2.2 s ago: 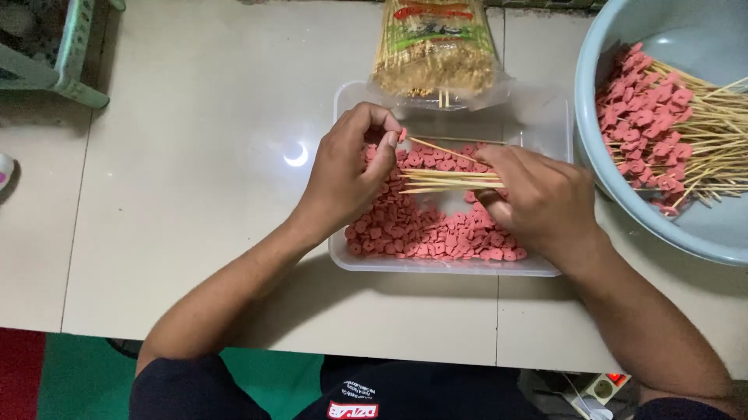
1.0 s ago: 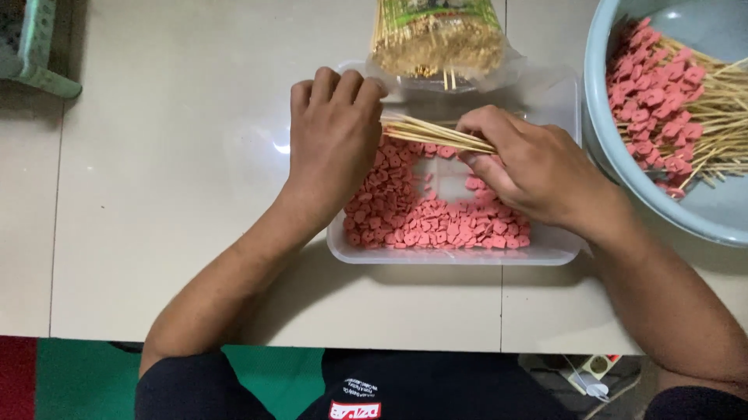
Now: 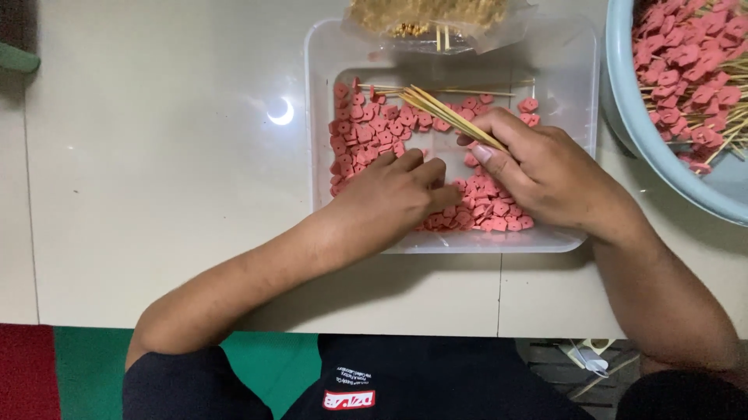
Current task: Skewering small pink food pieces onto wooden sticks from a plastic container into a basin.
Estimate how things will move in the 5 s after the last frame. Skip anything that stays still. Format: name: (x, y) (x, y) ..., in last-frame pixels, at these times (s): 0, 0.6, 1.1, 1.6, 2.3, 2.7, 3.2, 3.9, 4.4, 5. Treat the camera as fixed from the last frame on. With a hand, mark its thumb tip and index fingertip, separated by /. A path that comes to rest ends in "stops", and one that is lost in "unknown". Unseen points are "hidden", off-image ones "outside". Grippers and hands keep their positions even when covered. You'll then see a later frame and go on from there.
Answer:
bundle of wooden skewers: (482, 136) (478, 137) (486, 133) (511, 120) (496, 132) (497, 132) (494, 132) (550, 103) (497, 127) (487, 113)
small pink food piece: hidden hidden hidden (407, 82) (402, 81) (410, 89) (410, 90) (407, 94) (396, 77) (370, 89)
wooden skewer: hidden hidden hidden hidden hidden hidden (487, 132) (475, 140) (469, 109) (448, 95)
left hand: (427, 207)/(442, 192) (416, 204)/(430, 190) (413, 193)/(420, 198) (406, 99)/(405, 78) (400, 99)/(392, 76) (405, 107)/(397, 86) (396, 102)/(402, 88) (396, 95)/(399, 92) (386, 81)/(388, 74) (354, 92)/(355, 86)
right hand: (484, 152)/(471, 141) (478, 152)/(469, 147) (483, 148)/(467, 135) (505, 144)/(505, 123) (495, 152)/(498, 133) (494, 149)/(498, 131) (493, 152)/(495, 133) (526, 111)/(512, 116) (518, 118)/(497, 111) (481, 131)/(476, 112)

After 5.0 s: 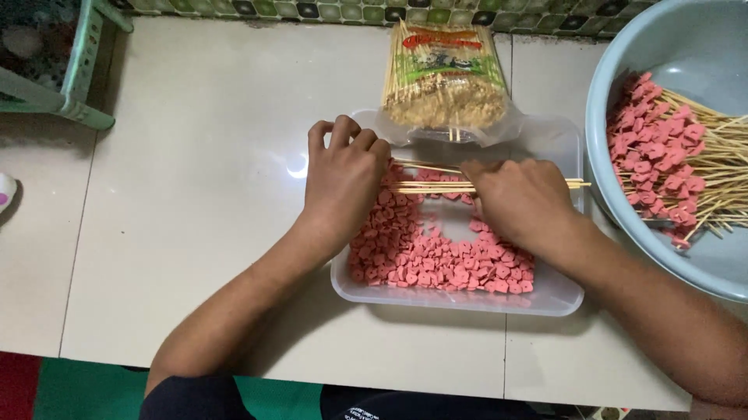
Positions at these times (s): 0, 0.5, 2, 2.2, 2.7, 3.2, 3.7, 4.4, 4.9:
bundle of wooden skewers: (489, 187) (468, 177) (474, 201) (476, 200) (491, 197) (498, 196) (497, 198) (493, 195) (492, 194)
left hand: (378, 163)/(380, 159) (379, 158)/(387, 147) (374, 215)/(400, 193) (375, 217)/(401, 194) (418, 202)/(421, 189) (409, 170)/(410, 156) (413, 173)/(413, 160) (412, 173)/(416, 170) (406, 170)/(406, 167)
right hand: (483, 201)/(479, 185) (478, 201)/(467, 164) (484, 219)/(468, 212) (485, 215)/(466, 209) (486, 212)/(473, 193) (488, 217)/(485, 198) (490, 215)/(486, 197) (490, 210)/(487, 199) (503, 195)/(500, 171)

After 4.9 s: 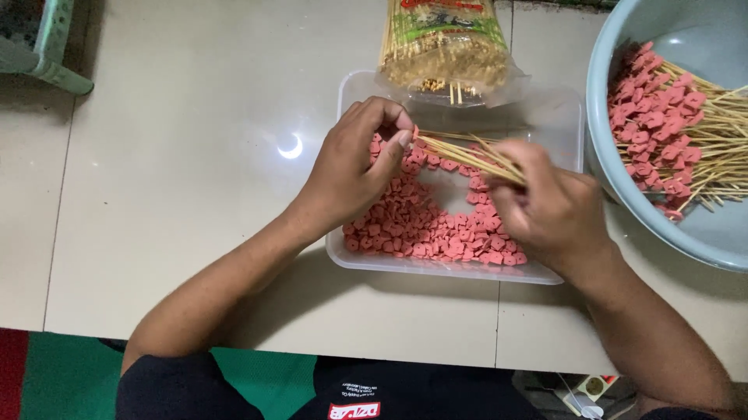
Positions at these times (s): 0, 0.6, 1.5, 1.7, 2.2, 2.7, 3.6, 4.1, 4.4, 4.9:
bundle of wooden skewers: (493, 167) (475, 154) (488, 168) (488, 166) (479, 169) (475, 174) (490, 167) (502, 166) stops
small pink food piece: (415, 134) (404, 132) (390, 129) (390, 129) (390, 129) (390, 129) hidden hidden hidden hidden
wooden skewer: (477, 159) (460, 142) (461, 137) (461, 137) (461, 137) (461, 137) hidden hidden hidden hidden
small pink food piece: hidden hidden hidden hidden hidden hidden (425, 181) (420, 130) stops
left hand: (406, 138)/(406, 135) (375, 140)/(386, 129) (396, 178)/(419, 165) (396, 181)/(431, 162) (389, 189)/(424, 170) (379, 188)/(401, 181) (420, 186)/(428, 175) (412, 128)/(421, 115) stops
right hand: (505, 168)/(503, 143) (478, 172)/(466, 156) (484, 174)/(469, 170) (486, 176)/(473, 166) (486, 185)/(463, 164) (486, 188)/(462, 167) (491, 182)/(472, 165) (500, 188)/(495, 171) (499, 184)/(501, 170) (496, 184)/(497, 171)

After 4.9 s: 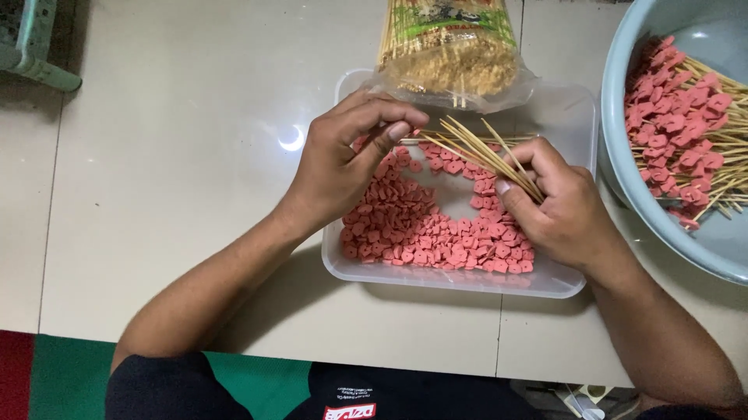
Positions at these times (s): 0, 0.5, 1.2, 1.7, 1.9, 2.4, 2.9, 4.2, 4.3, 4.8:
bundle of wooden skewers: (506, 169) (506, 167) (493, 173) (488, 142) (483, 143) (478, 151) (480, 163) (493, 161) (491, 157) (506, 159)
small pink food piece: (415, 132) (414, 138) (397, 129) hidden hidden hidden (387, 123) hidden hidden hidden
wooden skewer: (477, 163) (475, 168) (474, 158) (461, 133) (462, 131) (471, 133) (471, 133) hidden hidden hidden
small pink food piece: hidden hidden hidden hidden hidden hidden hidden hidden (403, 147) (412, 113)
left hand: (407, 130)/(422, 122) (411, 137)/(413, 119) (397, 120)/(395, 110) (371, 124)/(392, 108) (367, 126)/(388, 111) (386, 130)/(394, 126) (383, 180)/(403, 177) (401, 175)/(420, 165) (413, 159)/(428, 146) (403, 121)/(423, 97)
right hand: (501, 187)/(502, 174) (500, 187)/(493, 172) (497, 173)/(490, 160) (477, 155)/(493, 155) (471, 158)/(478, 143) (487, 173)/(465, 154) (489, 180)/(474, 169) (487, 178)/(474, 156) (494, 181)/(488, 156) (503, 177)/(503, 161)

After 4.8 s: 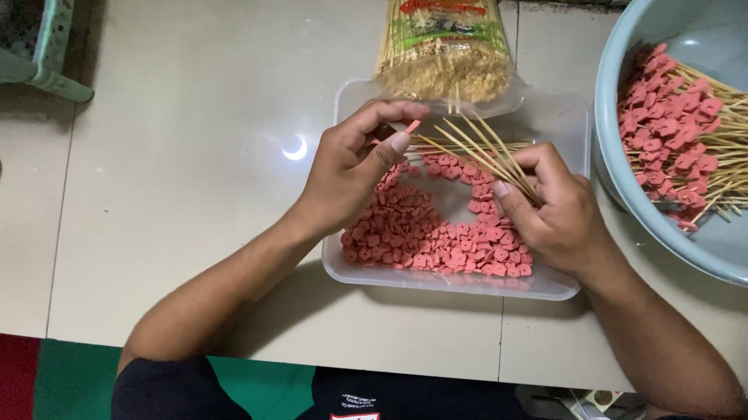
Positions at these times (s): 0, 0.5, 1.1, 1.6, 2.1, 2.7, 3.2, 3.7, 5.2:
bundle of wooden skewers: (503, 168) (506, 169) (514, 153) (501, 182) (498, 176) (502, 188) (482, 180) (476, 173) (507, 167)
small pink food piece: (413, 126) (419, 139) (420, 145) (405, 134) (407, 139) (397, 135) (390, 131) (390, 131) hidden
wooden skewer: (477, 165) (481, 167) (482, 174) (473, 150) (473, 160) (460, 138) (460, 138) (460, 138) hidden
left hand: (404, 134)/(422, 112) (418, 143)/(435, 116) (412, 143)/(418, 139) (397, 133)/(392, 135) (402, 136)/(395, 136) (370, 138)/(375, 136) (381, 193)/(400, 181) (377, 197)/(400, 184) (418, 140)/(413, 137)
right hand: (500, 185)/(501, 170) (500, 185)/(497, 171) (506, 168)/(494, 170) (507, 178)/(501, 160) (508, 189)/(500, 171) (500, 196)/(492, 148) (488, 188)/(473, 174) (485, 185)/(470, 172) (504, 184)/(512, 171)

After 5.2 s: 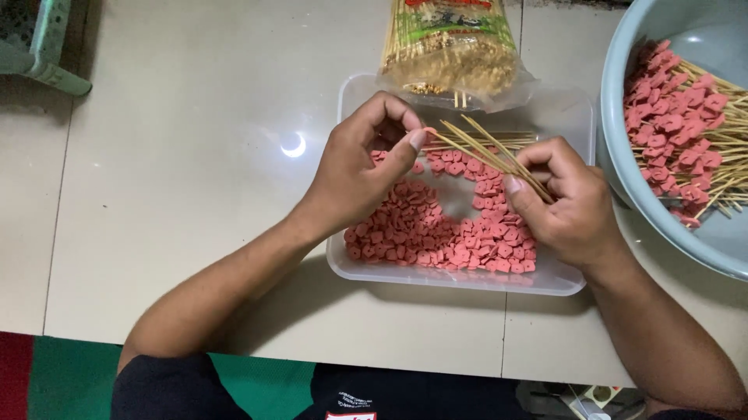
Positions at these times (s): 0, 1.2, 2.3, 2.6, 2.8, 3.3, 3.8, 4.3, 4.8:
bundle of wooden skewers: (512, 167) (509, 171) (496, 182) (502, 177) (508, 183) (500, 177) (486, 184) stops
small pink food piece: (427, 131) (424, 138) (404, 129) (396, 138) (395, 135) (394, 129) (392, 123) stops
wooden skewer: (491, 165) (487, 168) (470, 163) (465, 144) (469, 137) (464, 132) stops
left hand: (424, 139)/(419, 136) (414, 144)/(418, 137) (393, 133)/(398, 131) (384, 148)/(389, 143) (384, 146)/(386, 138) (383, 131)/(385, 121) (405, 177)/(416, 167) (395, 195)/(421, 171) (393, 193)/(407, 182)
right hand: (509, 184)/(516, 171) (507, 186)/(514, 172) (502, 188)/(503, 165) (506, 185)/(500, 165) (506, 185)/(496, 159) (488, 182)/(492, 154) (488, 187)/(478, 178) (503, 183)/(489, 167) (500, 187)/(484, 170)

